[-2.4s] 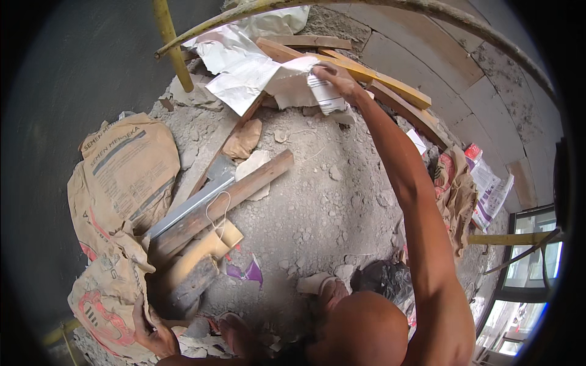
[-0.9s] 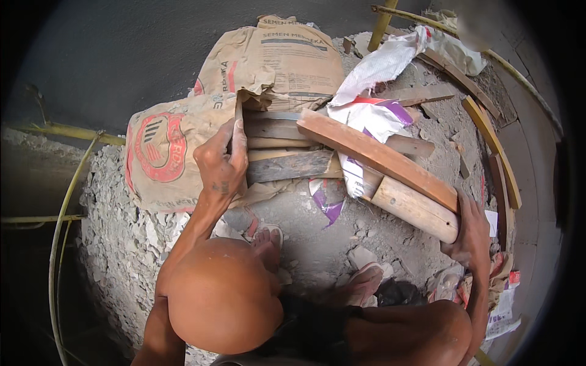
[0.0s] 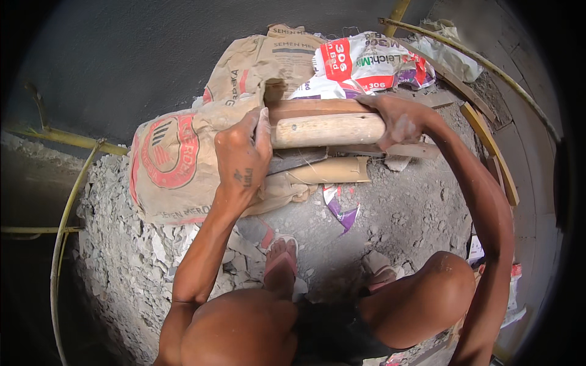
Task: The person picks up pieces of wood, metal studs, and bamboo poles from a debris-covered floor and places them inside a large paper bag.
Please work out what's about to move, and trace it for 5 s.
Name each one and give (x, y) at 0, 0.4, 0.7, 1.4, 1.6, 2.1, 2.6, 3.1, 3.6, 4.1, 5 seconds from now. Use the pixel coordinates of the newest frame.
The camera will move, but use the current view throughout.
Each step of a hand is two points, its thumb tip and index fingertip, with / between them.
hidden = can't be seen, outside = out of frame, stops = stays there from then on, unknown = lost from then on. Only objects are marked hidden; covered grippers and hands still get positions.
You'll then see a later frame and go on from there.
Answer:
brown paper cement bag with round red logo: (192, 163) (192, 156) (194, 156) (191, 156) (195, 159) (201, 156) (208, 144) (212, 137) (210, 136) (217, 128) (205, 161)
reddish wood beam and short bamboo pole: (307, 124) (311, 148) (285, 146) (283, 158) (295, 158) hidden hidden hidden hidden hidden hidden
yellow plank with white speckles: (493, 151) (493, 151) (493, 151) (493, 151) (493, 151) (493, 151) (493, 151) (493, 151) (493, 151) (483, 153) (380, 188)
left hand: (262, 118)/(262, 115) (258, 122)/(256, 116) (266, 127)/(264, 117) (261, 142)/(258, 128) (274, 144)/(272, 130) (281, 148)/(279, 132) (250, 128)/(248, 121) (257, 127)/(254, 124) (223, 149)/(218, 145) (230, 146)/(224, 143) (257, 163)/(250, 142)
right hand: (385, 148)/(358, 107) (382, 166)/(358, 122) (304, 156)/(295, 133) (305, 175)/(283, 138) (306, 171)/(285, 135) (304, 164)/(293, 144) (251, 168)/(252, 160) (402, 159)/(405, 148) (495, 192)/(512, 175) (487, 206)/(497, 198) (455, 241)/(464, 212)

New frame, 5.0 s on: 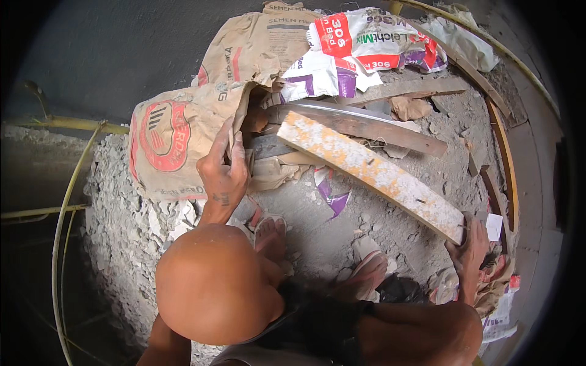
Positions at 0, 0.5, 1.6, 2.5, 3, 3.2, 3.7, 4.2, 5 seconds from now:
brown paper cement bag with round red logo: (183, 139) (176, 140) (181, 137) (181, 134) (189, 120) (190, 121) (205, 109) (221, 106) (202, 108)
yellow plank with white speckles: (374, 174) (319, 118) (300, 148) (294, 130) hidden hidden hidden hidden hidden
reddish-brown wood plank: (496, 203) (496, 203) (496, 203) (496, 203) (496, 203) (496, 203) (496, 203) (502, 217) (437, 230)
left hand: (235, 141)/(228, 119) (230, 137)/(229, 110) (253, 109)/(252, 99) (254, 117)/(255, 100) (233, 110)/(234, 96) (219, 105)/(214, 95) (241, 126)/(231, 103) (248, 133)/(234, 103) (240, 126)/(214, 102)
right hand: (453, 243)/(467, 213) (396, 161)/(395, 118) (330, 164)/(334, 141) (284, 140)/(287, 114) (255, 124)/(258, 117) (248, 119)/(254, 115) (466, 140)/(466, 135) (490, 196)/(494, 185) (410, 220)/(415, 200)

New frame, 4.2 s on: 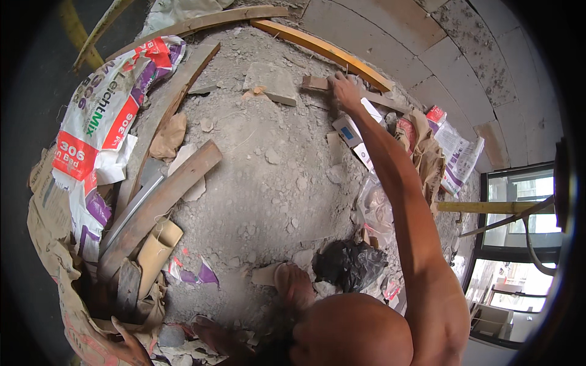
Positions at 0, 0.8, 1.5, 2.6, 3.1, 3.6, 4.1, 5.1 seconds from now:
brown paper cement bag with round red logo: (81, 329) (80, 332) (90, 335) (100, 349) (97, 348) (97, 349) (93, 339) (84, 326)
reddish-brown wood plank: (359, 94) (289, 216) (261, 240) (182, 281) (156, 302) (152, 312) (140, 316) (164, 298)
long orange-yellow plank: (325, 50) (325, 50) (325, 50) (325, 50) (325, 50) (325, 50) (325, 50) (300, 55)
left hand: (106, 321)/(81, 317) (101, 316)/(78, 316) (114, 321)/(114, 328) (133, 340)/(122, 340) (137, 340)/(125, 340) (141, 345)/(131, 344) (132, 349)/(129, 346) (120, 327)/(96, 314)
right hand: (328, 92)/(323, 79) (259, 234)/(237, 225) (340, 195)/(320, 177) (241, 260)/(224, 237) (160, 300)/(154, 270) (161, 318)/(145, 289) (152, 302)/(142, 292) (340, 94)/(352, 78)

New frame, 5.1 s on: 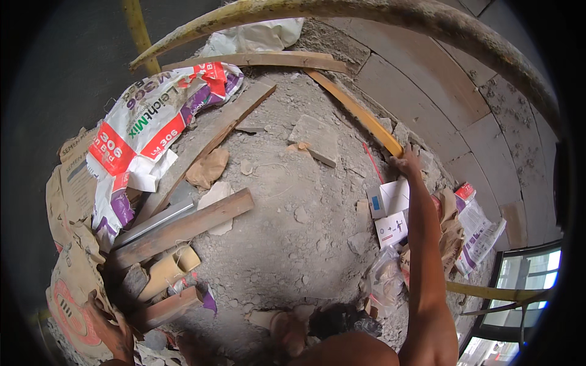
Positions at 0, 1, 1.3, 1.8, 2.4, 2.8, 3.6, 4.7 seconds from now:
brown paper cement bag with round red logo: (78, 297) (86, 314) (81, 338) (80, 332) (74, 329) (70, 319) (71, 301) (78, 332)
long orange-yellow plank: (359, 112) (383, 164) (225, 253) (151, 285) (146, 292) (142, 297) (149, 298) (149, 298)
long dusty gray-brown plank: (206, 142) (206, 142) (206, 142) (206, 142) (206, 142) (206, 142) (236, 137) (146, 260)
left hand: (113, 313)/(94, 293) (107, 269)/(100, 268) (80, 291)/(83, 297) (95, 298)/(95, 304) (93, 303)/(94, 309) (82, 289)/(85, 294) (78, 321)/(72, 301) (84, 285)/(80, 277)
right hand: (389, 160)/(404, 145) (419, 252)/(433, 229) (351, 280)/(347, 253) (168, 282)/(134, 267) (155, 306)/(135, 277) (147, 306)/(128, 284) (267, 123)/(258, 110) (167, 264)/(137, 243)

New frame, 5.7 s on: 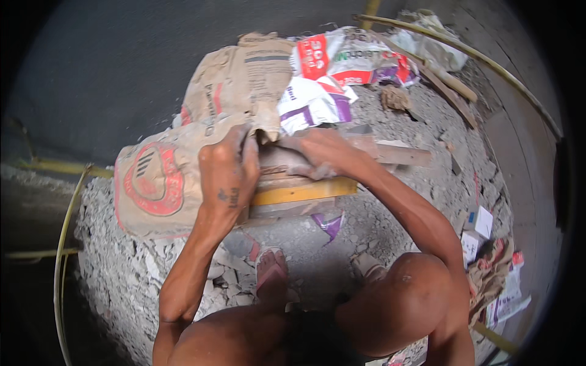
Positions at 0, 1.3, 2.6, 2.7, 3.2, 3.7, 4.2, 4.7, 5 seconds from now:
brown paper cement bag with round red logo: (179, 178) (202, 148) (187, 178) (178, 187) (183, 185) (183, 190) (178, 185) (195, 186) (203, 174)
white, red and purple LeichtMix sack: (337, 73) (337, 73) (337, 103) (327, 97) (364, 77) stops
brown plank and split bamboo pole: (435, 75) (424, 66) (426, 156) (399, 164) (481, 145) (403, 174) (338, 150) (380, 113) (496, 212)
left hand: (249, 139)/(249, 128) (239, 187)/(238, 176) (241, 120)/(240, 120) (232, 124)/(231, 124) (252, 119)/(245, 111) (252, 108)/(246, 108) (270, 118)/(261, 119) (253, 108)/(251, 105) (240, 103)/(234, 96)
right hand: (295, 170)/(299, 148) (431, 96)/(439, 69) (466, 237)/(487, 196) (455, 239)/(473, 189) (490, 208)/(509, 170) (459, 231)/(474, 175) (368, 176)/(345, 117) (351, 155)/(342, 132) (456, 322)/(461, 294)

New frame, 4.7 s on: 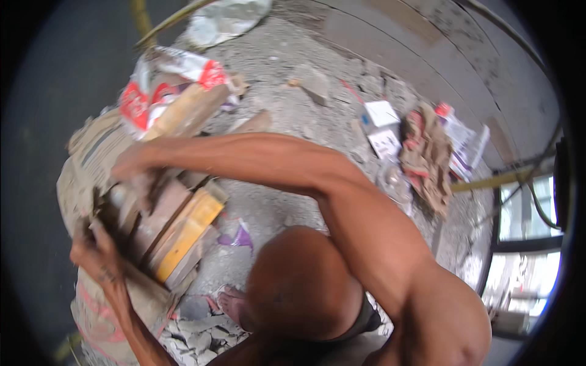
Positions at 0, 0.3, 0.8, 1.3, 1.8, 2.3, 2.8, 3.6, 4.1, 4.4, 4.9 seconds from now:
brown paper cement bag with round red logo: (110, 311) (109, 294) (101, 300) (116, 292) (115, 304) (115, 313) (114, 307) (101, 298) (107, 285) (121, 270) (132, 274)
brown plank and split bamboo pole: (179, 128) (320, 155) (170, 155) (171, 171) stops
left hand: (91, 218)/(89, 214) (82, 220)/(77, 216) (78, 217)/(76, 218) (79, 229)/(79, 232) (115, 210)/(98, 203) (118, 230)/(101, 222) (110, 234)/(99, 213) (61, 285)/(67, 292) (60, 237)/(60, 244) (98, 161)/(94, 168) (124, 199)/(124, 198)
right hand: (174, 195)/(160, 176) (389, 289)/(363, 270) (155, 244)/(146, 232) (379, 165)/(381, 164) (228, 236)/(224, 236) (240, 243)/(255, 247) (216, 256)/(210, 269) (207, 267)/(202, 271) (201, 248)/(202, 259) (195, 259)/(197, 274) (196, 277)/(200, 286)

